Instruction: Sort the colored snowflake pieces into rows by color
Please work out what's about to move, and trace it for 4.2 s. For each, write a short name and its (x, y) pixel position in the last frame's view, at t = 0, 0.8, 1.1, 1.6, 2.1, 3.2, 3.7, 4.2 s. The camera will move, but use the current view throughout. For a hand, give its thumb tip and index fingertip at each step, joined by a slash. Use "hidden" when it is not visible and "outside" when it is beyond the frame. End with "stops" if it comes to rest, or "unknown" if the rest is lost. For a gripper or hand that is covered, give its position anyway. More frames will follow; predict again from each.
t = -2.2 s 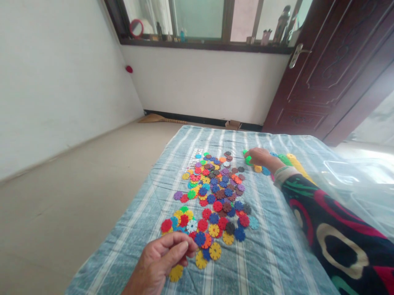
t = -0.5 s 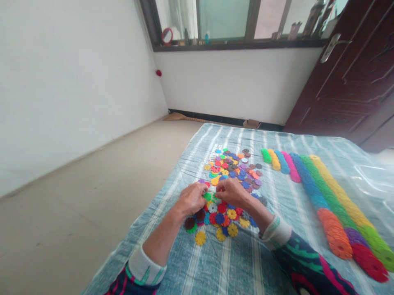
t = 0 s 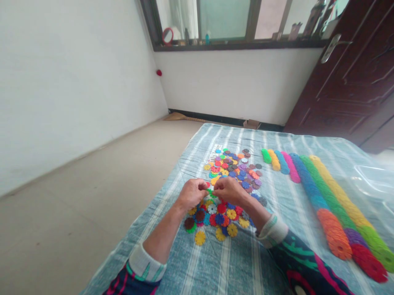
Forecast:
green snowflake piece: (211, 189) (261, 158) (266, 158) (269, 161) (269, 161) (269, 161) (269, 161) hidden
green snowflake piece: (209, 202) (209, 202) (209, 202) (209, 202) (223, 193) (217, 197) (226, 190) (266, 158)
green snowflake piece: (191, 228) (191, 228) (191, 228) (191, 228) hidden (215, 198) (225, 192) (266, 159)
left hand: (207, 193)/(208, 194) (209, 200)/(206, 201) (206, 203)/(207, 205) (215, 196)/(213, 196) (192, 227)/(189, 226) (216, 192)/(214, 197) (222, 187)/(222, 189) (216, 190)/(213, 198)
right hand: (214, 194)/(214, 196) (262, 160)/(259, 160) (270, 160)/(270, 160) (235, 176)/(234, 175) (225, 192)/(224, 195) (216, 198)/(218, 201) (226, 189)/(226, 193) (270, 159)/(268, 160)

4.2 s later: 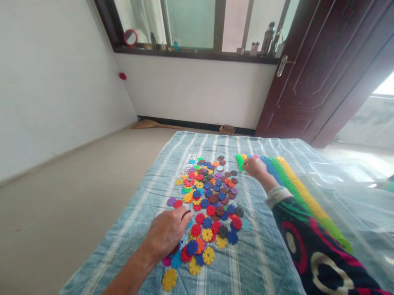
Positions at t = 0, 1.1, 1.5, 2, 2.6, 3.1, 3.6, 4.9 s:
green snowflake piece: (200, 160) (200, 160) (200, 160) (194, 163) (211, 169) (240, 166) (242, 169) (242, 169)
green snowflake piece: hidden (184, 190) (186, 189) (181, 185) hidden hidden hidden (195, 177)
left hand: (190, 212)/(188, 223) (187, 193)/(184, 192) (185, 191)/(184, 192) (179, 187)/(178, 191) (197, 175)/(197, 181) (199, 161)/(200, 160) (197, 160)/(195, 159) (193, 179)/(196, 177)
right hand: (245, 167)/(244, 167) (198, 189)/(199, 191) (201, 171)/(201, 174) (201, 166)/(200, 167) (215, 171)/(214, 172) (246, 168)/(244, 168) (199, 190)/(203, 187) (204, 177)/(201, 179)

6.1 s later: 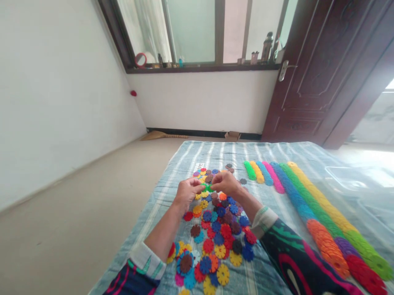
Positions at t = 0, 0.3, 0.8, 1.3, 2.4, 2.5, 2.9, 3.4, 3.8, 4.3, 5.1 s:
green snowflake piece: (206, 187) (215, 189) (248, 174) hidden (253, 172) (251, 171) (251, 173) (253, 176) (255, 179) stops
green snowflake piece: (210, 188) (215, 191) (248, 175) hidden (253, 175) (252, 174) (252, 175) (254, 178) stops
left hand: (208, 186)/(202, 187) (214, 187)/(213, 186) (215, 192)/(215, 191) (202, 203)/(203, 206) (211, 185)/(216, 186) (211, 187)/(216, 188) (210, 189)/(215, 189) (207, 193)/(212, 193) (207, 195)/(209, 198) (206, 205)/(210, 205) (214, 218)/(215, 216)
right hand: (210, 188)/(211, 188) (214, 190)/(217, 190) (248, 178)/(244, 178) (254, 174)/(250, 178) (258, 172)/(252, 169) (256, 174)/(252, 173) (256, 175)/(251, 174) (251, 178)/(247, 178) (237, 213)/(237, 215) (250, 219)/(245, 218) (248, 224)/(243, 228)

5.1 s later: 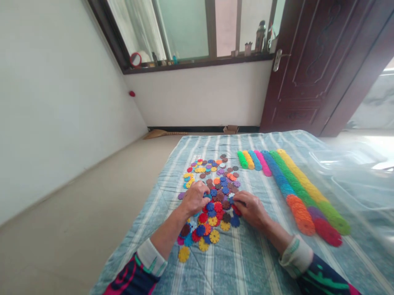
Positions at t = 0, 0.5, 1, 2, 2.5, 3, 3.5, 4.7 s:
light blue snowflake piece: hidden hidden hidden (175, 231) (184, 219) (197, 200) (259, 164) (259, 166)
left hand: (207, 199)/(209, 197) (189, 205)/(186, 208) (180, 223)/(178, 224) (179, 227)/(175, 228) (183, 218)/(181, 221) unknown
right hand: (236, 201)/(232, 205) (216, 209)/(216, 214) (196, 216)/(196, 211) (202, 207)/(202, 211) (188, 222)/(190, 224) (199, 201)/(196, 200) (263, 164)/(256, 163) (181, 242)/(189, 235)

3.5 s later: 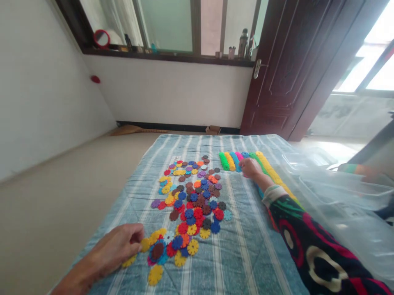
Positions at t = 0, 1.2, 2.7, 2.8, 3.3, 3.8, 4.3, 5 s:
blue snowflake piece: hidden (148, 238) (227, 191) (236, 187) (248, 178) (256, 179) (258, 182) (261, 187)
left hand: (137, 248)/(134, 249) (145, 238)/(154, 232) (226, 190)/(227, 193) (234, 186)/(235, 187) (244, 178)/(247, 179) (253, 177)/(255, 176) (254, 181)/(259, 181) (210, 178)/(211, 181)
right hand: (244, 167)/(237, 166) (153, 265)/(163, 254) (255, 186)/(258, 181) (254, 186)/(258, 181) (255, 186)/(259, 180) (256, 186)/(259, 179) (257, 186)/(260, 181) (259, 189)/(262, 184)

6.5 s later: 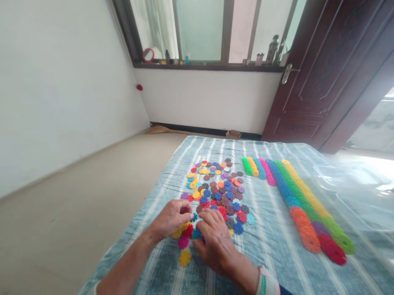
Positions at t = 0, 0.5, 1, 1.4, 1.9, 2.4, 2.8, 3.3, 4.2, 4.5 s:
light blue snowflake piece: (194, 217) (208, 215) (226, 194) (260, 172) (260, 172) (258, 173) stops
light blue snowflake piece: (196, 234) (208, 216) (225, 196) (260, 173) (260, 173) (258, 174) stops
light blue snowflake piece: hidden hidden hidden (192, 183) (192, 183) (192, 183) (192, 183) (188, 185) (185, 176) (183, 175)
left hand: (193, 217)/(190, 219) (209, 216)/(204, 218) (204, 199)/(204, 203) (184, 184)/(183, 183) (187, 184)/(187, 183) (188, 185)/(188, 185) (187, 186)/(188, 186) (189, 191)/(186, 192) (187, 183)/(184, 187) (186, 181)/(184, 185)
right hand: (197, 237)/(196, 233) (206, 220)/(207, 220) (228, 195)/(224, 196) (262, 174)/(259, 173) (265, 173)/(262, 171) (260, 176)/(258, 173) (259, 176)/(258, 174) (200, 181)/(202, 185) (196, 181)/(194, 179) (197, 180)/(194, 179)

